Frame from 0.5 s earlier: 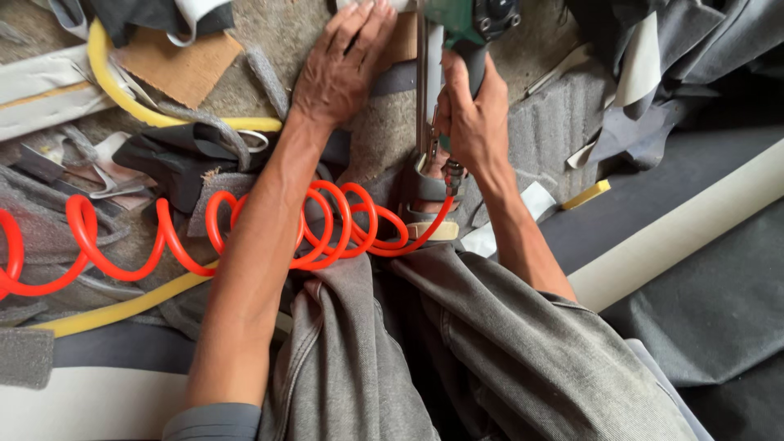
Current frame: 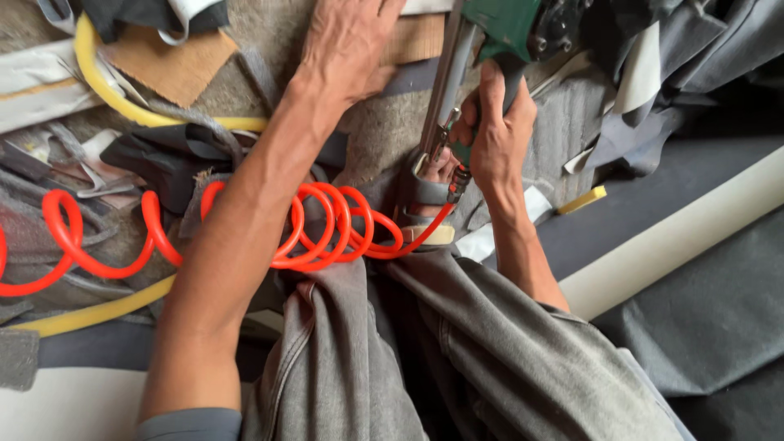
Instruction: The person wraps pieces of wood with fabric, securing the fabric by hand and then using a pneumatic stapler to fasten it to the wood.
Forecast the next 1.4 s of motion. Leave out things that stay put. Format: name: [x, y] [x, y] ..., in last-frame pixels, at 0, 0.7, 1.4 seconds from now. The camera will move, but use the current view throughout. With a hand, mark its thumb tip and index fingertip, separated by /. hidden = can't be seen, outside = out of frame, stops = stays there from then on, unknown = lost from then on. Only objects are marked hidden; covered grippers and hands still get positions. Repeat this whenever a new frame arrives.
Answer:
green pneumatic stapler with orange coiled hose: [490, 64] [491, 65] [520, 66]
right hand: [492, 64]/[477, 79] [492, 60]/[476, 77] [532, 75]/[491, 61]

